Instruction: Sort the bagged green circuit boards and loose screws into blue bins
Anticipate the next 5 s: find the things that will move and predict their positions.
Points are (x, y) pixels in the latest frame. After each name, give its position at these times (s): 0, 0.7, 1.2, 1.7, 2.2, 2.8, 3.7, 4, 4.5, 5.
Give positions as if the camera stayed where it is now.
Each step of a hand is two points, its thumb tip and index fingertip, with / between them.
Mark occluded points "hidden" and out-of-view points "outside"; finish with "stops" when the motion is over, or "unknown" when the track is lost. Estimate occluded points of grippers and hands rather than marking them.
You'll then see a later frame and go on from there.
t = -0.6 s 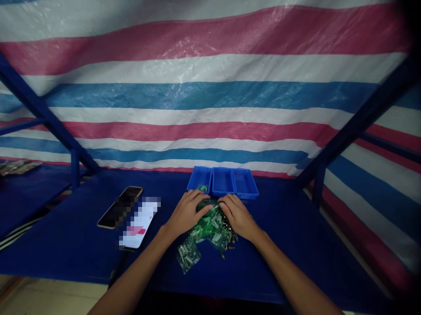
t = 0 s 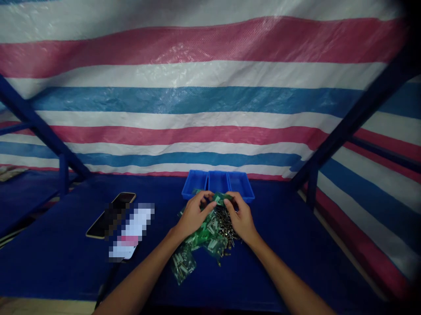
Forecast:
left hand: (215, 201)/(214, 197) (211, 206)/(212, 191) (209, 205)/(214, 199) (209, 202)/(208, 187) (211, 204)/(210, 189) (216, 211)/(218, 198) (210, 202)/(211, 200) (213, 204)/(212, 205) (216, 206)/(208, 214) (214, 203)/(211, 208)
right hand: (227, 200)/(224, 196) (228, 197)/(230, 193) (227, 198)/(221, 199) (220, 203)/(222, 207) (222, 202)/(224, 206) (223, 201)/(226, 207) (222, 204)/(221, 199) (222, 202)/(225, 206) (220, 204)/(227, 211) (219, 206)/(226, 213)

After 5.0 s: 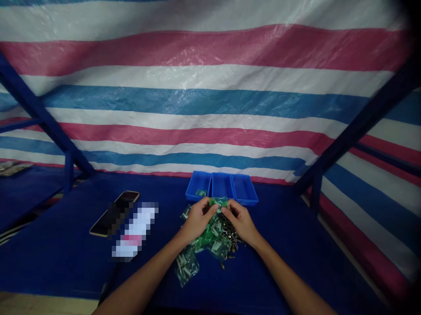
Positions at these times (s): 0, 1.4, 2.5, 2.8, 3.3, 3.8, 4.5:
left hand: (218, 204)/(215, 210) (219, 205)/(219, 205) (222, 211)/(221, 207) (221, 209)/(221, 208) (219, 205)/(217, 205) (217, 202)/(218, 202) (216, 203)/(215, 200)

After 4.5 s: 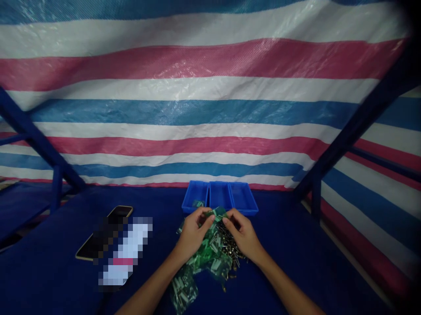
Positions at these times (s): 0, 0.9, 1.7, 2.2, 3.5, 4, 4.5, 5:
bagged green circuit board: (218, 214) (196, 204) stops
left hand: (214, 216)/(213, 212) (190, 199)/(193, 187) (201, 206)/(202, 201) (199, 207)/(204, 203) (218, 218)/(215, 209) (216, 216)/(215, 218) (217, 218)/(216, 221) (217, 217)/(217, 217)
right hand: (224, 218)/(226, 224) (227, 218)/(223, 211) (216, 234)/(209, 223) (210, 246)/(203, 225) (230, 215)/(231, 212) (229, 217)/(229, 209) (226, 216)/(226, 213) (226, 216)/(226, 217)

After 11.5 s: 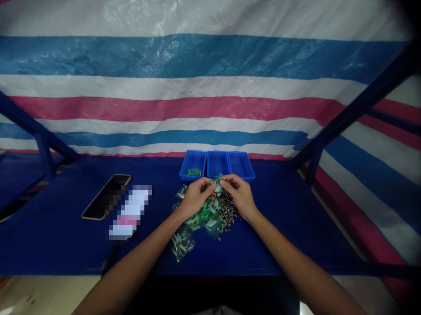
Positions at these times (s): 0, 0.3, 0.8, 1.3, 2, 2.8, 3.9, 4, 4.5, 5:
right hand: (221, 181)/(222, 182) (219, 185)/(223, 189) (219, 184)/(222, 188) (220, 183)/(223, 187) (221, 184)/(223, 188) (223, 190)/(227, 195) stops

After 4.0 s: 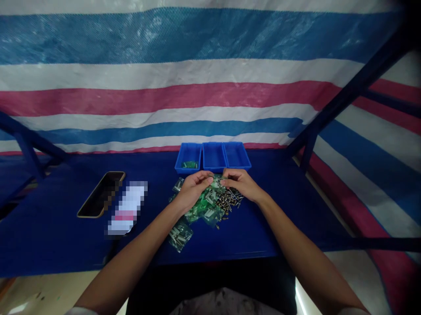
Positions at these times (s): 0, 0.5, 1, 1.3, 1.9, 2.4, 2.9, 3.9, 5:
left hand: (214, 178)/(214, 176) (212, 175)/(212, 174) (212, 176)/(212, 174) (213, 176)/(213, 174) (216, 182)/(215, 175) (217, 183)/(211, 175) (216, 180)/(205, 181) (211, 175)/(204, 171) (212, 176)/(202, 174)
right hand: (220, 181)/(226, 185) (220, 181)/(223, 186) (219, 182)/(225, 188) (220, 184)/(226, 190) (220, 185)/(228, 190) (221, 188)/(230, 192) (221, 190)/(225, 193) (219, 174)/(222, 178) (220, 178)/(222, 180)

